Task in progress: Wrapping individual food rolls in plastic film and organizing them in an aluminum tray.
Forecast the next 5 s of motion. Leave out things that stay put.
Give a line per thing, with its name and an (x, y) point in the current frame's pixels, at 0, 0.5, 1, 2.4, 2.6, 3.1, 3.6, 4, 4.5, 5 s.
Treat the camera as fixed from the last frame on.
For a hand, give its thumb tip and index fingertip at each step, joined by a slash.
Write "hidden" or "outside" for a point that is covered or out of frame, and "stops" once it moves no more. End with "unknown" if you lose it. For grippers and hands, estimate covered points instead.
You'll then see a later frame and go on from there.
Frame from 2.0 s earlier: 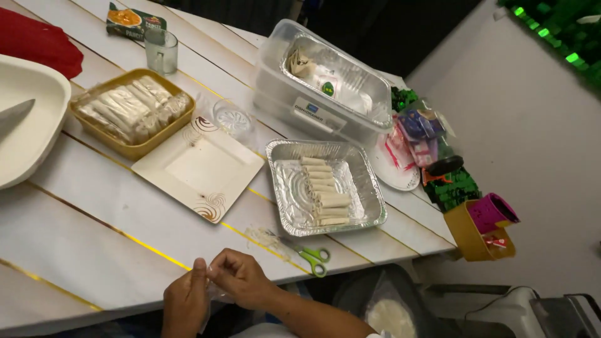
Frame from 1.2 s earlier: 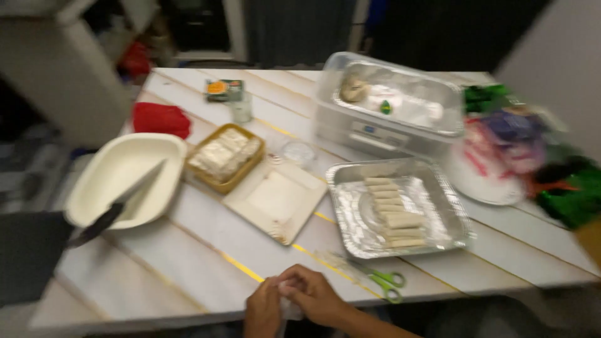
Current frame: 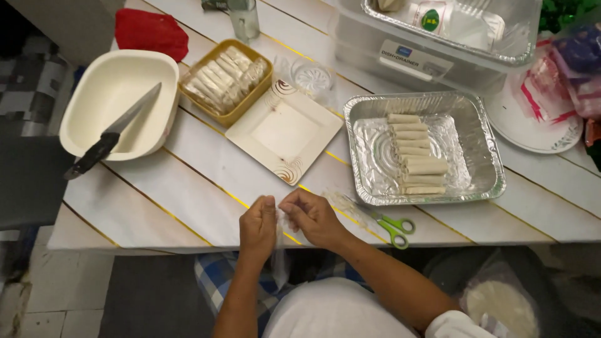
left hand: (268, 196)/(274, 217) (277, 202)/(280, 210) (274, 203)/(277, 231) (277, 207)/(277, 214) (276, 205)/(280, 224) (275, 204)/(278, 230) (271, 201)/(276, 230) (279, 209)/(279, 218) (274, 204)/(280, 229) (279, 206)/(281, 215)
right hand: (285, 203)/(283, 208) (286, 208)/(289, 216) (288, 206)/(291, 220) (285, 213)/(285, 215) (289, 207)/(288, 216) (283, 204)/(278, 209) (283, 212)/(284, 218) (290, 203)/(291, 218) (301, 192)/(296, 215) (288, 203)/(293, 218)

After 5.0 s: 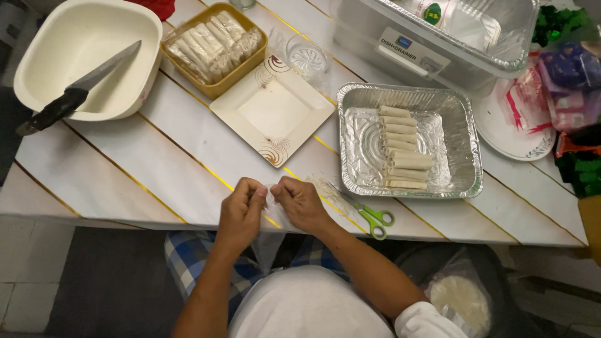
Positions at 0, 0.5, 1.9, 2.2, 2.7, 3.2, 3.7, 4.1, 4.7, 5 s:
small clear plastic bag: (269, 211) (271, 209) (273, 210) (269, 210) (274, 208) (270, 210) (265, 196) (261, 205) (258, 206) (260, 201)
left hand: (263, 186)/(263, 196) (259, 184)/(253, 218) (264, 190)/(267, 201) (261, 186)/(259, 210) (266, 191)/(265, 198) (262, 186)/(260, 208) (254, 181)/(248, 181) (262, 196)/(252, 195) (251, 200)/(236, 189) (249, 196)/(242, 187)
right hand: (273, 184)/(276, 200) (284, 182)/(280, 196) (281, 180)/(278, 199) (270, 200)/(271, 196) (278, 187)/(280, 193) (266, 204)/(276, 203) (275, 191)/(278, 190) (253, 211)/(268, 209) (257, 212)/(259, 202) (267, 203)/(269, 203)

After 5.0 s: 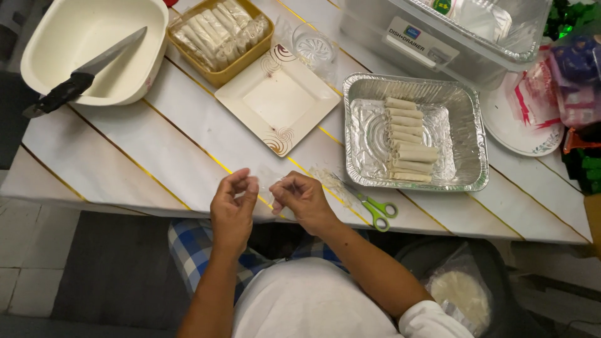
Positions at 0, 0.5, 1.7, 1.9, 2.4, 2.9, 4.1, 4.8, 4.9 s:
small clear plastic bag: (265, 188) (261, 198) (260, 186) (262, 190) (260, 195) (263, 200) (256, 202) (243, 184) (240, 180)
left hand: (255, 182)/(247, 173) (251, 179)/(254, 184) (266, 189)/(258, 185) (263, 189)/(261, 189) (247, 185)/(249, 186) (266, 194)/(264, 194) (242, 190)/(237, 190) (242, 177)/(243, 182) (248, 171)/(248, 176)
right hand: (272, 190)/(274, 190) (271, 204)/(272, 185) (265, 186)/(269, 177) (268, 187)/(270, 179) (271, 190)/(273, 179) (268, 194)/(271, 182) (266, 195)/(269, 183) (254, 174)/(250, 166) (251, 170)/(246, 163)

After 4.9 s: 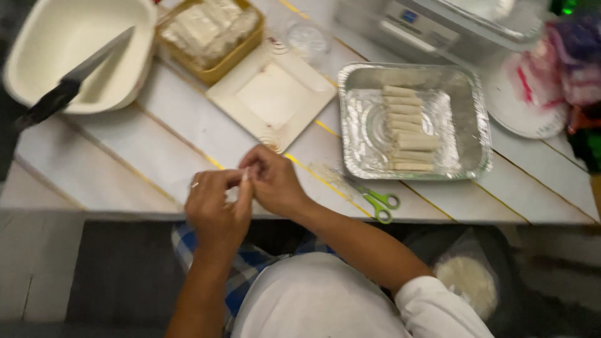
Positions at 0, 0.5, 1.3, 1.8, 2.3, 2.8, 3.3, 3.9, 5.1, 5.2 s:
small clear plastic bag: (237, 183) (247, 175) (250, 187) (264, 181) (244, 186) (267, 184) (259, 184) stops
left hand: (244, 175)/(244, 180) (256, 189)/(242, 188) (247, 182)/(237, 185) (263, 198)/(254, 191) (228, 179)/(223, 180) (267, 196)/(260, 199) (249, 189)/(247, 187) (244, 177)/(232, 177) (251, 178)/(244, 184) (249, 179)/(242, 185)
right hand: (247, 172)/(242, 165) (243, 159)/(255, 152) (255, 181)/(266, 179) (263, 169)/(267, 164) (254, 202)/(260, 187) (261, 174)/(269, 170) (258, 179)/(268, 177) (259, 182)/(272, 184) (269, 177)/(278, 178) (268, 172)/(278, 176)

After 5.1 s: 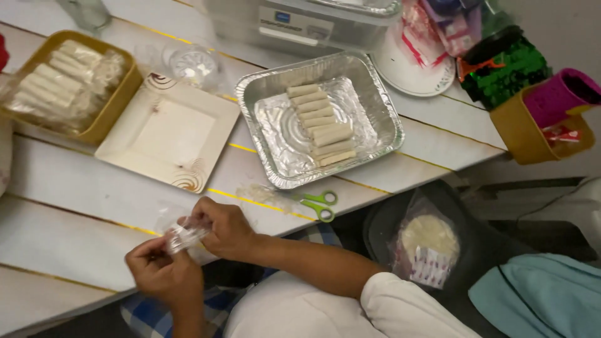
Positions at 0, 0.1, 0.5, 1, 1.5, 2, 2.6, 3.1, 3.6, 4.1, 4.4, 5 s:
small clear plastic bag: (182, 232) (180, 233) (192, 231) (197, 225) (200, 224) (189, 226) (199, 222) (200, 223) (201, 225) (202, 225) (202, 223) (198, 218)
pale spring roll: (332, 138) (332, 138) (332, 138) (332, 138) (332, 138) (332, 138) (332, 138) (332, 138) (336, 142) (338, 145) (362, 131) (242, 239)
left hand: (168, 233)/(161, 242) (167, 234)/(159, 243) (181, 234)/(172, 245) (196, 238)/(182, 238) (190, 232)/(183, 234) (177, 232)/(172, 235) (187, 224)/(180, 230) (188, 226)/(182, 230) (189, 226)/(181, 231) (188, 226)/(182, 231) (188, 225)/(180, 228) (188, 224)/(181, 219)
right hand: (187, 225)/(198, 221) (184, 220)/(198, 220) (196, 219)/(203, 219) (200, 212)/(208, 210) (210, 226)/(209, 206) (230, 240)/(230, 208) (361, 146)/(368, 124) (346, 143)/(345, 129) (345, 145)/(346, 134) (348, 147)/(350, 138) (362, 139)/(364, 131) (249, 247)/(246, 236)

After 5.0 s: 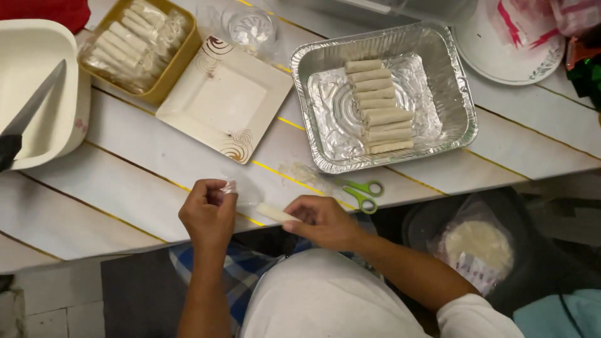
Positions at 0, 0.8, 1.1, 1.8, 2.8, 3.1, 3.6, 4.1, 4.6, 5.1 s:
small clear plastic bag: (239, 189) (242, 188) (243, 185) (237, 185) (224, 203) (218, 208) (216, 217) (214, 219) (218, 219) (214, 222)
pale spring roll: (279, 216) (266, 200) (258, 192) (251, 187) (240, 202) (236, 207) (226, 213) (217, 215) stops
left hand: (229, 193)/(224, 187) (242, 201)/(241, 195) (242, 200)/(245, 193) (243, 204)/(238, 203) (233, 219)/(232, 217) (235, 220)/(229, 222) (238, 228)/(232, 233) (235, 238)/(231, 241) (244, 237)/(239, 243) (202, 229)/(179, 222)
right hand: (284, 226)/(283, 214) (267, 211)/(269, 190) (264, 206)/(267, 175) (258, 200)/(262, 175) (246, 207)/(250, 188) (242, 216)/(246, 196) (240, 216)/(238, 203) (242, 220)/(233, 201) (246, 217)/(238, 206) (239, 219)/(230, 208)

